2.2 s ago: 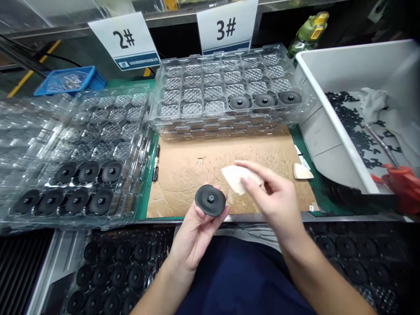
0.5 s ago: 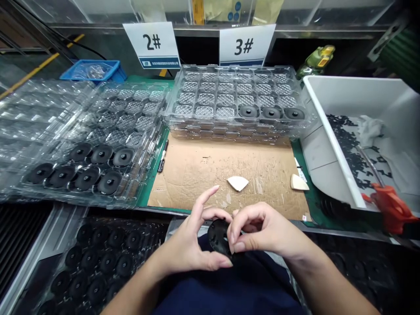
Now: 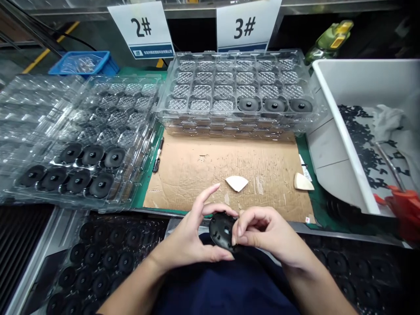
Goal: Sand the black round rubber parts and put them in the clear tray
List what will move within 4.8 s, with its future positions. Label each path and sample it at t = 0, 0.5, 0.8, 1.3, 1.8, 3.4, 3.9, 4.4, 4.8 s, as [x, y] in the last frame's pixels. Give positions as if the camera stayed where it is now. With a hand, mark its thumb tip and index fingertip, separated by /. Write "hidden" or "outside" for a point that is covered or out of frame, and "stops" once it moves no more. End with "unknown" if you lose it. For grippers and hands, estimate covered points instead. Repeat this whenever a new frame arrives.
black round rubber part: [222, 231] [235, 209] [236, 206] [238, 217] [235, 220] [44, 153] stops
left hand: [232, 259]/[218, 185] [241, 227]/[233, 170] [243, 222]/[234, 168] [249, 235]/[242, 179] [243, 247]/[238, 181] [27, 146]/[21, 146] [83, 257]/[79, 242] [233, 196]/[235, 191] [212, 166]/[217, 165]
right hand: [238, 243]/[240, 237] [255, 210]/[253, 207] [253, 214]/[250, 211] [252, 220]/[249, 219] [250, 225]/[255, 225] unknown

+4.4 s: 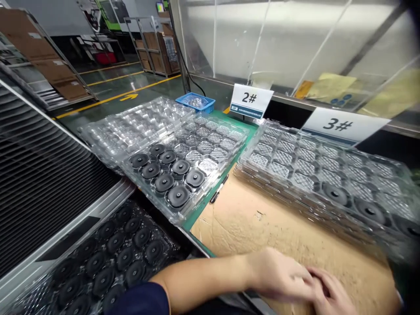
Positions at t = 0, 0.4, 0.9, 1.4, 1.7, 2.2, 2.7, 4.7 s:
white wedge sanding sponge: [296, 270] [296, 270] [296, 270] [296, 270] [296, 270] [296, 270] [296, 270] [325, 289]
black round rubber part: hidden hidden hidden hidden hidden outside [282, 285] hidden
left hand: [308, 296]/[310, 290] [278, 234]/[279, 235] [281, 245]/[283, 244] [281, 245]/[281, 242] [285, 246]/[285, 243] outside/[321, 306] [283, 294]/[270, 255] unknown
right hand: [312, 278]/[307, 273] [314, 274]/[305, 270] [386, 293]/[360, 272] unknown

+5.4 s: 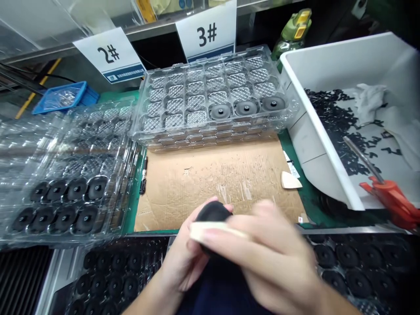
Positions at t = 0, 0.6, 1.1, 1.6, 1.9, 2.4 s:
white wedge sanding sponge: [213, 231] [224, 204] [167, 231] [133, 253] [179, 234] [186, 226]
black round rubber part: [213, 223] [194, 216] [169, 221] [165, 231] [162, 238] [162, 228]
left hand: [199, 227]/[212, 199] [177, 221]/[193, 200] [167, 228]/[173, 201] unknown
right hand: [250, 228]/[229, 214] [232, 202]/[223, 196] [165, 245]/[151, 232] [157, 272]/[135, 247] [194, 265]/[176, 241] [187, 251]/[170, 237]

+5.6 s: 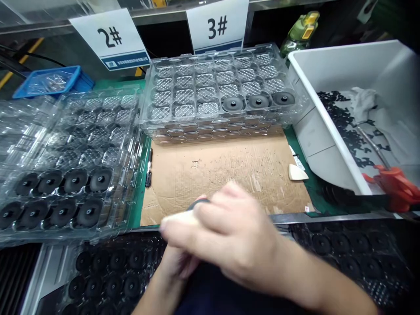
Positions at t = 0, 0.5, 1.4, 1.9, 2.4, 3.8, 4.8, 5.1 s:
white wedge sanding sponge: [177, 220] [220, 184] [187, 235] [194, 193] [191, 182] hidden [219, 175] [219, 175]
black round rubber part: hidden [192, 213] [185, 214] [194, 216] [202, 217] [233, 165] [204, 96] [207, 107]
right hand: [210, 216]/[184, 212] [229, 192]/[214, 182] [189, 235]/[169, 224] [217, 216]/[195, 202] [208, 188]/[187, 181] [260, 167]/[257, 153] [259, 189]/[248, 189] [261, 189]/[248, 189]

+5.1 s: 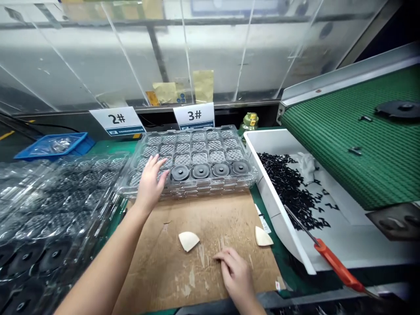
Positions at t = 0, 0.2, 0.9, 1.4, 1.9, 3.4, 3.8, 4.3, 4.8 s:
white wedge sanding sponge: [188, 241] [188, 241] [188, 241] [188, 241] [188, 241] [175, 251] outside [116, 284] [161, 261]
black round rubber part: [399, 109] [399, 109] [399, 109] [381, 113] [278, 203] [118, 282] [106, 290] [123, 308] [160, 313]
left hand: [169, 172]/[169, 161] [151, 218]/[156, 208] [153, 237]/[160, 233] [151, 238]/[159, 233] [151, 236]/[159, 234] [90, 299]/[119, 263] [84, 306]/[116, 263] [102, 314]/[133, 271] outside/[176, 277]
right hand: [226, 261]/[214, 261] [225, 261]/[214, 261] [239, 250]/[222, 245] [350, 109]/outside [270, 221]/[262, 172] [170, 256]/[169, 250] outside/[56, 313] outside/[89, 314] [171, 274]/[158, 260]

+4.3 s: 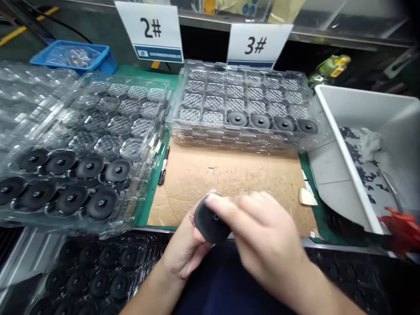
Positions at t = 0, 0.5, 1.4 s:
white wedge sanding sponge: [213, 200] [262, 191] hidden
black round rubber part: [212, 220] [284, 229] [296, 206]
left hand: [211, 219]/[213, 195] [272, 238]/[264, 207] [268, 202]/[265, 186]
right hand: [228, 227]/[208, 216] [284, 203]/[266, 188] [268, 211]/[260, 202]

